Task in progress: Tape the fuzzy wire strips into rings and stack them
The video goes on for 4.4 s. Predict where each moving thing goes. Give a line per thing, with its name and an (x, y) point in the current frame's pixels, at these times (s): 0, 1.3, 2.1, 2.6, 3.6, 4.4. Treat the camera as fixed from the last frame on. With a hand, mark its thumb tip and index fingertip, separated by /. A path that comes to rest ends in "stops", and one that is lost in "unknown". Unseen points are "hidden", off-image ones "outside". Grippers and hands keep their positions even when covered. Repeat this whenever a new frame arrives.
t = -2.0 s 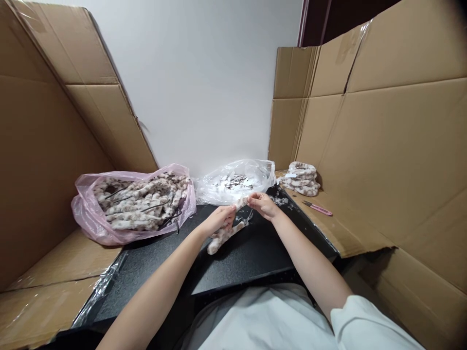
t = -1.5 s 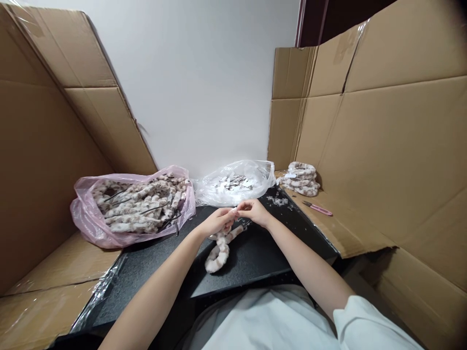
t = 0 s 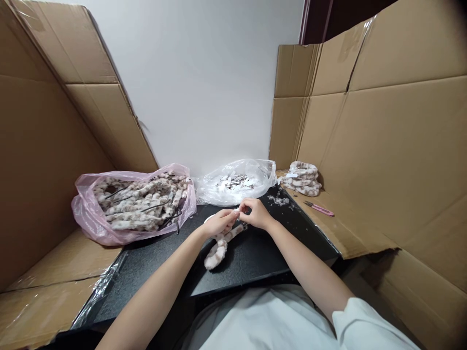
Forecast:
fuzzy white and brown spotted wire strip: (217, 253) (217, 248) (203, 205) (197, 200) (193, 195) (192, 207)
left hand: (241, 212)/(233, 221) (229, 198)/(223, 210) (181, 162)/(181, 177) (145, 153)/(149, 166) (118, 147)/(122, 159) (136, 169)/(133, 179)
right hand: (240, 214)/(241, 215) (234, 204)/(234, 203) (208, 208)/(211, 218) (219, 212)/(226, 218) (241, 215)/(249, 219) (248, 216)/(246, 218)

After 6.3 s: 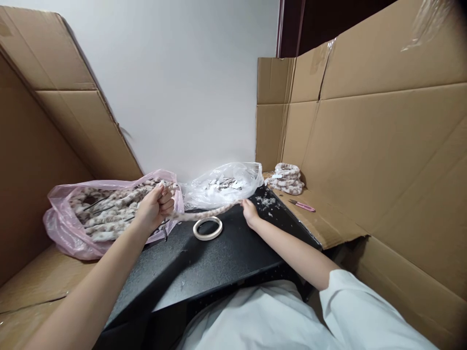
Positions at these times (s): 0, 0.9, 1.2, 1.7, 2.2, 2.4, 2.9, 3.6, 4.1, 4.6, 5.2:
fuzzy white and brown spotted wire strip: (198, 215) (209, 210) (210, 219) (210, 227) (215, 209) (215, 208) (218, 215) (222, 211) (230, 230) stops
left hand: (166, 183)/(162, 197) (175, 181)/(172, 195) (182, 184)/(178, 196) (183, 197)/(181, 207) (178, 199)/(176, 209) (178, 198)/(175, 209) (180, 198)/(180, 206) (184, 198)/(183, 204) (221, 212)/(221, 220) (223, 212)/(219, 221) (223, 217)/(218, 221)

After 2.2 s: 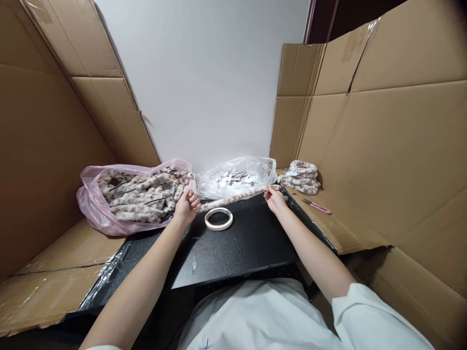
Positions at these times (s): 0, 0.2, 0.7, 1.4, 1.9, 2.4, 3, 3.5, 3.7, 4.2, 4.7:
fuzzy white and brown spotted wire strip: (226, 200) (227, 200) (230, 207) (233, 204) (241, 223) stops
left hand: (192, 188)/(190, 197) (193, 187)/(189, 197) (195, 187)/(194, 195) (199, 187)/(197, 193) (233, 204)/(232, 212) (235, 204)/(231, 213) (235, 209)/(230, 213) (232, 213)/(230, 208) (233, 212)/(229, 208) (235, 207)/(231, 207) (235, 204)/(230, 214)
right hand: (264, 183)/(265, 187) (270, 180)/(271, 184) (270, 179)/(271, 186) (282, 175)/(281, 187) (237, 203)/(237, 201) (231, 211)/(231, 209) (232, 210)/(234, 206) (230, 215)/(231, 213) (230, 211)/(231, 210) (239, 200)/(242, 203) (249, 191)/(255, 196)

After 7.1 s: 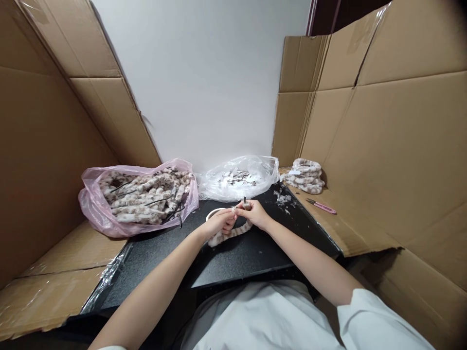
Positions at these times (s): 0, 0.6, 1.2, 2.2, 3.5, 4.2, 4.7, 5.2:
fuzzy white and brown spotted wire strip: (229, 234) (227, 234) (236, 229) (238, 221) (222, 246) (222, 258) stops
left hand: (239, 213)/(233, 219) (235, 206)/(228, 216) (237, 207)/(232, 216) (235, 205)/(229, 216) (233, 207)/(233, 209) (243, 214)/(239, 217) (241, 207)/(243, 222) (244, 215)/(245, 216)
right hand: (233, 213)/(235, 213) (234, 209)/(239, 212) (255, 185)/(260, 197) (265, 183)/(270, 192) (242, 199)/(237, 199) (243, 195)/(240, 195) (238, 201)/(231, 205) (241, 198)/(237, 205)

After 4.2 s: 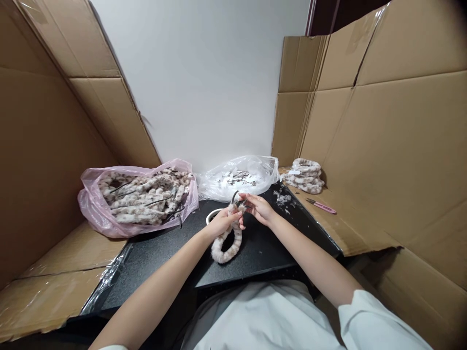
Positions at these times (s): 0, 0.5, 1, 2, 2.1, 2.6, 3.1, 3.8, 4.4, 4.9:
fuzzy white and brown spotted wire strip: (223, 258) (220, 260) (223, 259) (219, 267) (219, 267) (236, 229) (233, 236) (230, 237) (222, 232) (219, 227)
left hand: (243, 214)/(239, 217) (241, 207)/(243, 222) (244, 214)/(245, 216) (242, 212)/(237, 222) (241, 211)/(237, 220) (236, 209)/(233, 217) (233, 207)/(231, 215) (231, 206)/(223, 217) (224, 200)/(220, 211) (219, 195)/(216, 207)
right hand: (243, 195)/(240, 195) (238, 201)/(231, 205) (241, 198)/(237, 205) (235, 208)/(229, 212) (236, 208)/(230, 212) (255, 187)/(250, 192) unknown

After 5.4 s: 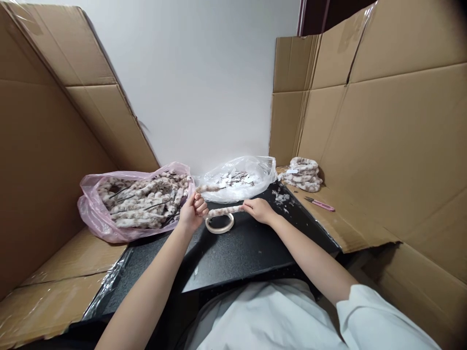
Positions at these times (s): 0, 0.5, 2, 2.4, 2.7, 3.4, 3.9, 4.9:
fuzzy white and brown spotted wire strip: (217, 212) (220, 211) (224, 237) (216, 246) (215, 246) stops
left hand: (196, 192)/(196, 200) (193, 192)/(193, 200) (237, 214)/(240, 219) (242, 214)/(240, 222) (241, 215)/(239, 225) (241, 215)/(236, 224) (245, 222)/(238, 232) (243, 220)/(238, 229)
right hand: (241, 207)/(244, 212) (252, 195)/(254, 199) (241, 202)/(239, 205) (240, 204)/(239, 205) (238, 209)/(238, 211) (240, 211)/(240, 210) (241, 220)/(242, 220) (242, 220)/(241, 217)

